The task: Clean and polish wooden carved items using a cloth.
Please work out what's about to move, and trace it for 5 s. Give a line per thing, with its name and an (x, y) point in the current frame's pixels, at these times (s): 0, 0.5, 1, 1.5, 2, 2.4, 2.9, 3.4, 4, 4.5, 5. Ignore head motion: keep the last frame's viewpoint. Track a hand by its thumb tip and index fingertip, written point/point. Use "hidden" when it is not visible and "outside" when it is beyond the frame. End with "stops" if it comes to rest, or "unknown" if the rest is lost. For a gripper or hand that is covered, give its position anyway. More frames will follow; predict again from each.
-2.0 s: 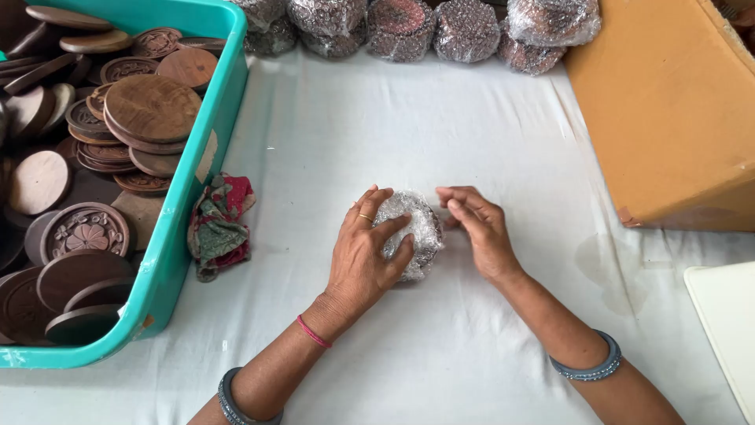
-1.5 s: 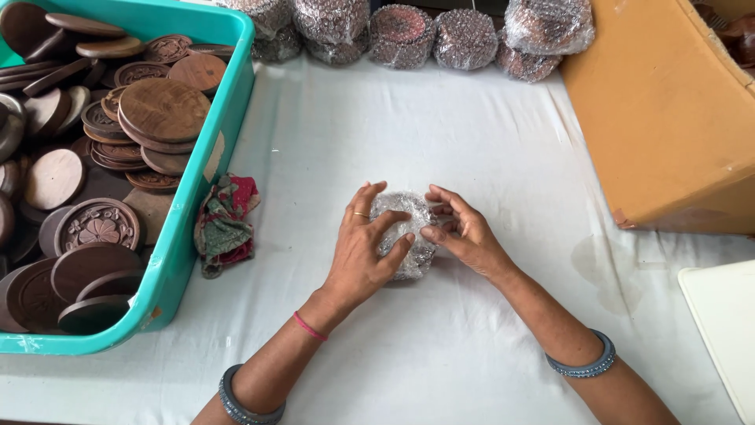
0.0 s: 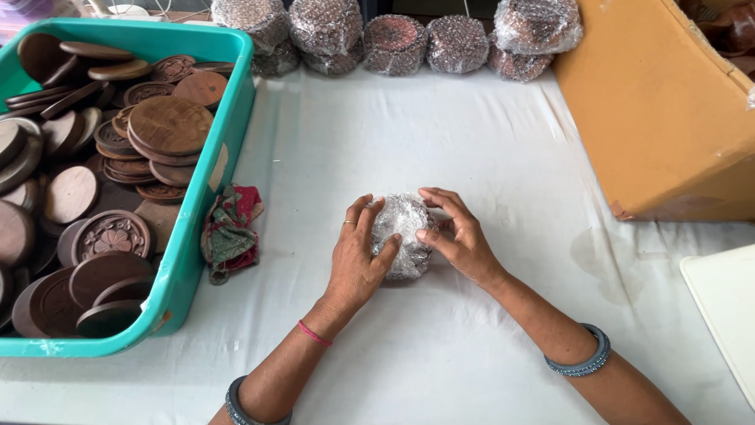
strip of clear tape: hidden hidden hidden hidden hidden hidden hidden hidden outside outside (681, 329)
left hand: (397, 239)/(381, 205) (387, 227)/(369, 197) (373, 221)/(363, 198) (388, 239)/(387, 229) (407, 238)/(408, 224) (395, 244)/(385, 233) (398, 245)/(386, 234) (399, 243)/(391, 235) (396, 245)/(388, 236) (406, 256)/(395, 233) (420, 248)/(410, 224)
right hand: (419, 232)/(419, 195) (408, 242)/(396, 218) (410, 238)/(397, 218) (409, 239)/(398, 219) (454, 237)/(452, 210) (750, 335)/(754, 319) outside outside outside outside outside

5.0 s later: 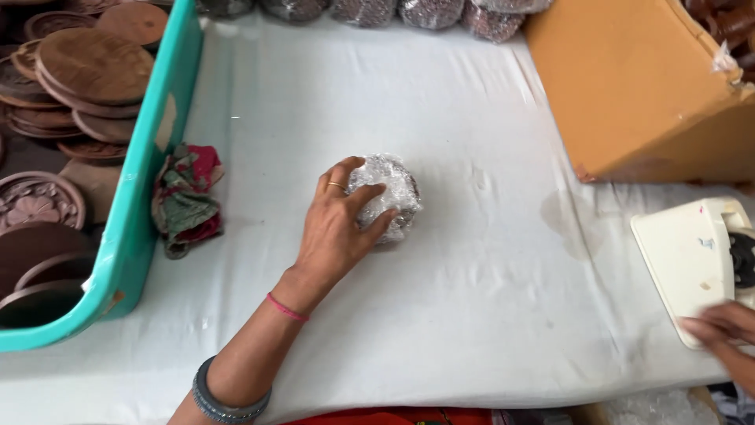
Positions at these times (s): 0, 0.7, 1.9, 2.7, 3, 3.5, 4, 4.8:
bubble-wrapped round wooden item: (382, 198) (378, 199) (383, 196) (379, 195) (377, 199) (379, 210) (369, 202) (366, 204)
strip of clear tape: (620, 278) (393, 182) (406, 202) hidden hidden hidden hidden hidden
left hand: (392, 213)/(381, 188) (390, 218)/(377, 191) (394, 215)/(385, 185) (394, 212)/(334, 164) (382, 213)/(332, 160) (373, 210)/(347, 170) (369, 206)/(338, 171) (368, 206)/(333, 171)
right hand: (709, 329)/(713, 324) (400, 177)/(409, 188) (417, 200)/(428, 206) (434, 197)/(430, 180) (425, 207)/(414, 199) (482, 235)/(475, 234) outside outside

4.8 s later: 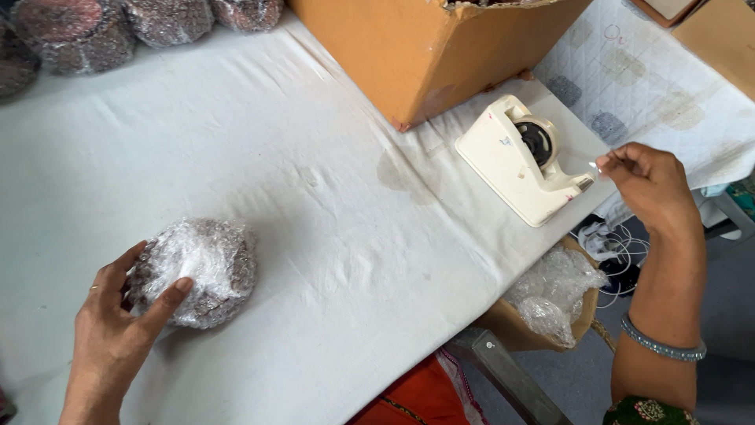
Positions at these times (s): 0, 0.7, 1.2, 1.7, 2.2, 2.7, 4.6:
bubble-wrapped round wooden item: (196, 273) (205, 271) (215, 259) (224, 250) (220, 254) (221, 255) (212, 252)
strip of clear tape: (593, 169) (588, 215) (423, 228) (154, 251) (182, 243) (210, 247) hidden
left hand: (190, 280)/(140, 256) (190, 281)/(148, 251) (191, 279)/(143, 246) (205, 271)/(154, 239) (190, 266)/(162, 244) (191, 271)/(166, 246) unknown
right hand: (602, 161)/(603, 158) (603, 222)/(608, 223) (230, 307)/(246, 288) (155, 248)/(187, 245) (180, 240)/(203, 243) (214, 246)/(241, 221) (265, 229)/(268, 224)

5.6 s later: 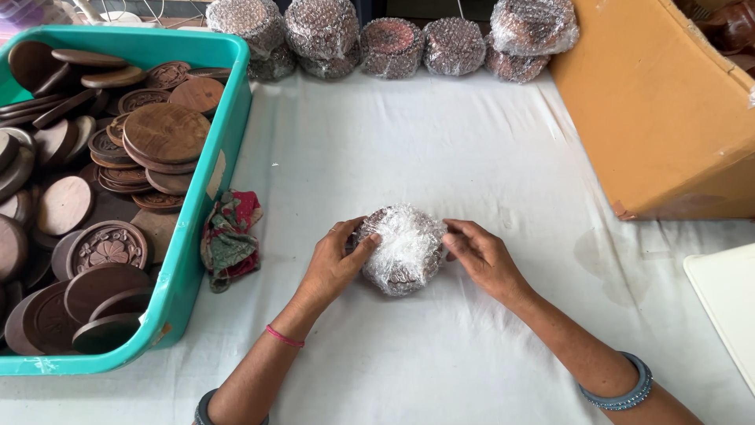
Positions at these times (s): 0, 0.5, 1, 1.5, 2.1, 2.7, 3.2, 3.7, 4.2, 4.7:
bubble-wrapped round wooden item: (400, 249) (400, 255) (405, 260) (403, 268) (398, 275) (399, 267) (400, 271) (399, 267) (396, 269) (400, 284)
left hand: (377, 236)/(364, 223) (375, 244)/(363, 219) (374, 247)/(375, 225) (377, 250)/(379, 233) (378, 243)/(384, 238) (372, 240)/(378, 228) (375, 239)/(383, 233) (371, 240)/(380, 233) (371, 242)/(375, 226) (379, 251)/(391, 234)
right hand: (446, 240)/(444, 227) (443, 255)/(431, 232) (457, 245)/(436, 229) (455, 253)/(425, 247) (439, 273)/(420, 247) (441, 273)/(418, 243) (434, 279)/(425, 241) (432, 283)/(420, 239) (450, 259)/(417, 248) (439, 290)/(419, 266)

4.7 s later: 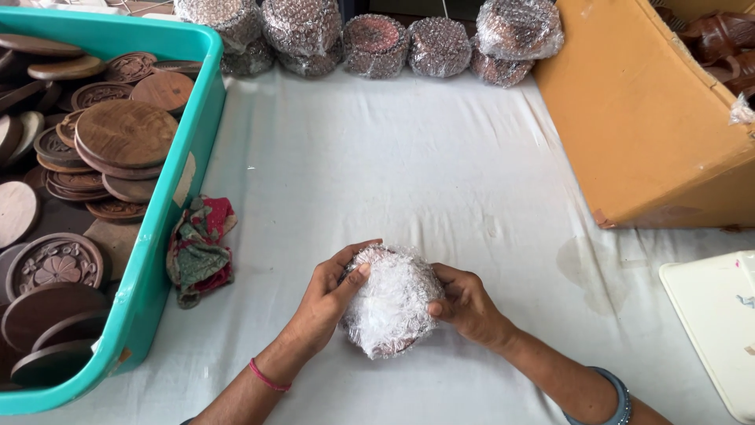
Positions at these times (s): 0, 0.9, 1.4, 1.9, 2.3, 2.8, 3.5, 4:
bubble-wrapped round wooden item: (390, 300) (405, 274) (417, 264) (410, 258) (412, 230) (407, 220) (390, 239) (401, 243)
left hand: (370, 267)/(382, 247) (378, 238)/(373, 218) (389, 258)/(388, 243) (383, 248)/(375, 232) (341, 218)/(358, 218) (348, 220)/(373, 227) (365, 243)/(368, 229) (383, 253)/(365, 226)
right hand: (432, 309)/(409, 279) (443, 267)/(428, 250) (452, 256)/(442, 243) (445, 244)/(428, 241) (447, 217)/(434, 215) (421, 254)/(446, 207) (430, 241)/(430, 210) (428, 240)/(428, 219)

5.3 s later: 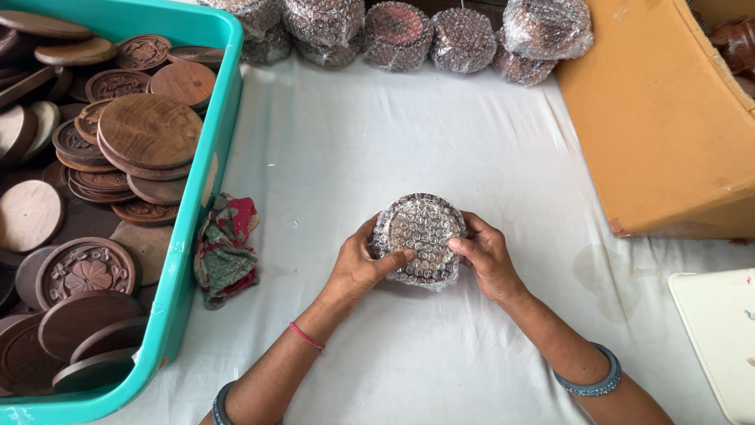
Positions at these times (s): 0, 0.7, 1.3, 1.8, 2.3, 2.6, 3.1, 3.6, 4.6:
bubble-wrapped round wooden item: (420, 240) (419, 242) (430, 232) (427, 235) (427, 237) (426, 240) (425, 246) (427, 253) (426, 258)
left hand: (414, 256)/(382, 218) (412, 257)/(379, 218) (398, 241)/(388, 216) (401, 248)/(389, 218) (401, 252)/(385, 218) (397, 249)/(387, 215) (408, 248)/(384, 218) (415, 251)/(389, 221) (418, 255)/(393, 225)
right hand: (453, 241)/(447, 218) (449, 244)/(442, 220) (463, 230)/(454, 212) (459, 233)/(453, 214) (459, 236)/(453, 214) (461, 235)/(453, 212) (456, 239)/(448, 220) (460, 221)/(451, 207) (444, 226)/(441, 223)

